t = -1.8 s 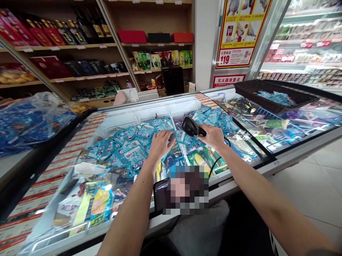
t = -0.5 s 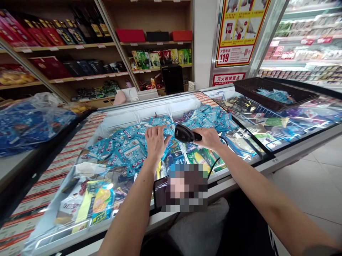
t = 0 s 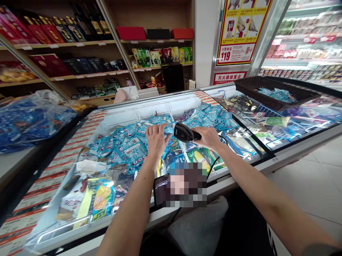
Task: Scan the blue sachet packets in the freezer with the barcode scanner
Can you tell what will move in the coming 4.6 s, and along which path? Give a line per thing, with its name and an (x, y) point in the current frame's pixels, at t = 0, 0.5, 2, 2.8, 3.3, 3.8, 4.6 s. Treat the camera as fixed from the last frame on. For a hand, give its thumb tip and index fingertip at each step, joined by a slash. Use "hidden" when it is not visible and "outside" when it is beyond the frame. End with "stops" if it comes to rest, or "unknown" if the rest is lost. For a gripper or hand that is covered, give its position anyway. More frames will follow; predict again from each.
black barcode scanner: (185, 133) (185, 133) (195, 122) (194, 123) (187, 130) (184, 131) (182, 134)
blue sachet packet: hidden hidden (175, 135) (166, 128) stops
left hand: (170, 134)/(167, 125) (170, 134)/(167, 125) (175, 138)/(177, 136) (171, 134)/(158, 121) (165, 131)/(160, 123) (163, 131)/(158, 123) (163, 131)/(161, 125)
right hand: (194, 139)/(191, 131) (194, 139)/(191, 131) (200, 130)/(201, 122) (199, 131)/(200, 125) (195, 137)/(193, 129) (192, 136)/(189, 128) (190, 138)/(188, 131)

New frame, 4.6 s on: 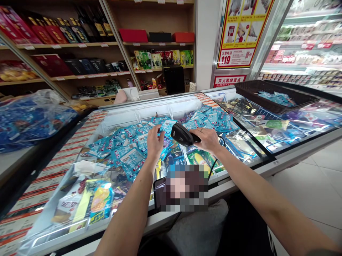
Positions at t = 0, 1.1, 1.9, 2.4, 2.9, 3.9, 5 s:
black barcode scanner: (184, 135) (193, 125) (197, 122) (197, 122) (196, 124) (195, 125) (187, 132)
blue sachet packet: (167, 129) (156, 129) hidden hidden hidden hidden hidden
blue sachet packet: hidden hidden (187, 141) (187, 141) (186, 141) (176, 131) (172, 128)
left hand: (165, 132)/(163, 126) (160, 132)/(151, 122) (175, 136)/(175, 128) (182, 143)/(182, 139) (183, 144)/(183, 135) (178, 138)/(174, 126) (170, 133)/(169, 124)
right hand: (192, 139)/(190, 132) (199, 132)/(199, 125) (202, 130)/(203, 123) (202, 131)/(203, 124) (200, 132)/(201, 126) (200, 132)/(200, 126) (196, 138)/(193, 131)

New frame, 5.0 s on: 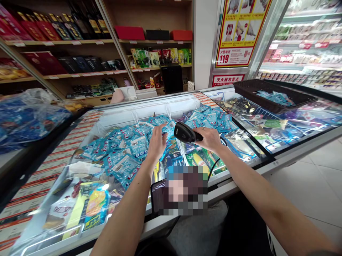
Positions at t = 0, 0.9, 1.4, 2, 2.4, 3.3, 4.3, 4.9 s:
black barcode scanner: (186, 133) (187, 132) (195, 123) (199, 120) (198, 121) (197, 122) (188, 132) (187, 133)
blue sachet packet: hidden hidden hidden (186, 127) (186, 127) (174, 131) (163, 124) (163, 126)
left hand: (168, 134)/(167, 125) (167, 134)/(166, 124) (173, 138)/(176, 135) (179, 140)/(183, 129) (182, 141)/(184, 136) (174, 136)/(169, 125) (163, 130)/(156, 131) (164, 130)/(157, 131)
right hand: (194, 140)/(192, 131) (195, 138)/(193, 129) (201, 131)/(201, 124) (203, 129)/(205, 123) (202, 129)/(204, 123) (201, 130)/(203, 124) (196, 139)/(194, 131) (195, 140)/(193, 132)

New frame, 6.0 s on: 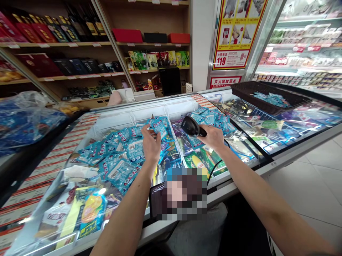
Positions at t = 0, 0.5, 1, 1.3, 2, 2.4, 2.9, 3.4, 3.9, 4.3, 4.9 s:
black barcode scanner: (192, 127) (197, 123) (198, 122) (197, 123) (197, 123) (193, 126) (188, 132) (187, 132) (187, 133) (186, 133) (197, 121)
blue sachet packet: (195, 142) (195, 142) (195, 142) (197, 140) (178, 139) (170, 131) stops
left hand: (161, 133)/(150, 125) (177, 142)/(179, 140) (183, 147)/(188, 136) (190, 152)/(197, 143) (179, 144)/(172, 136) (170, 137)/(164, 129) (169, 136)/(164, 129) (169, 136)/(165, 128) (169, 136)/(165, 128) (169, 137)/(165, 129) (176, 141)/(179, 138)
right hand: (198, 135)/(198, 127) (201, 131)/(203, 124) (202, 130)/(204, 125) (202, 130)/(203, 124) (202, 131)/(203, 124) (198, 134)/(198, 126) (195, 139)/(194, 131) (194, 140)/(193, 132) (194, 140)/(193, 132) (193, 140)/(193, 132) (202, 130)/(204, 122)

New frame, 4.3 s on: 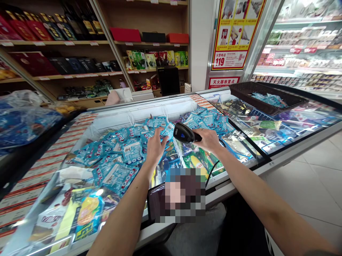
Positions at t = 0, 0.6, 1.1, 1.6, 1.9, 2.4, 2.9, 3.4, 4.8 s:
black barcode scanner: (185, 133) (196, 121) (204, 118) (204, 118) (205, 117) (201, 119) (197, 121) (191, 126) (193, 125)
blue sachet packet: hidden hidden (190, 125) (190, 125) (191, 124) (183, 126) (178, 125) (175, 125) (175, 125)
left hand: (168, 137)/(163, 129) (175, 142)/(178, 138) (172, 137)/(171, 135) (181, 138)/(183, 134) (196, 132)/(193, 122) (186, 131)/(179, 127) (178, 131)/(172, 125) (175, 129)/(171, 123) (174, 129)/(170, 122)
right hand: (192, 140)/(192, 132) (201, 130)/(203, 123) (206, 126)/(209, 123) (207, 125)/(210, 122) (207, 125)/(210, 122) (205, 127)/(207, 123) (202, 130)/(203, 124) (198, 134)/(197, 127) (199, 133)/(199, 126)

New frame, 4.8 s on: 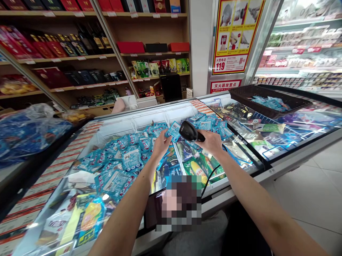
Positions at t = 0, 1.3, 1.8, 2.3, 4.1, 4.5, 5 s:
black barcode scanner: (190, 132) (196, 129) (200, 134) (202, 132) (194, 140) stops
blue sachet packet: (174, 132) (162, 135) hidden hidden hidden hidden hidden
blue sachet packet: hidden (197, 145) (197, 145) (194, 142) (179, 133) stops
left hand: (172, 137)/(168, 129) (171, 145)/(172, 141) (184, 140)/(182, 138) (198, 145)/(187, 137) (177, 137)/(175, 136) stops
right hand: (196, 140)/(196, 133) (202, 138)/(203, 131) (206, 141)/(207, 133) (207, 140)/(208, 132) (202, 147)/(200, 139) stops

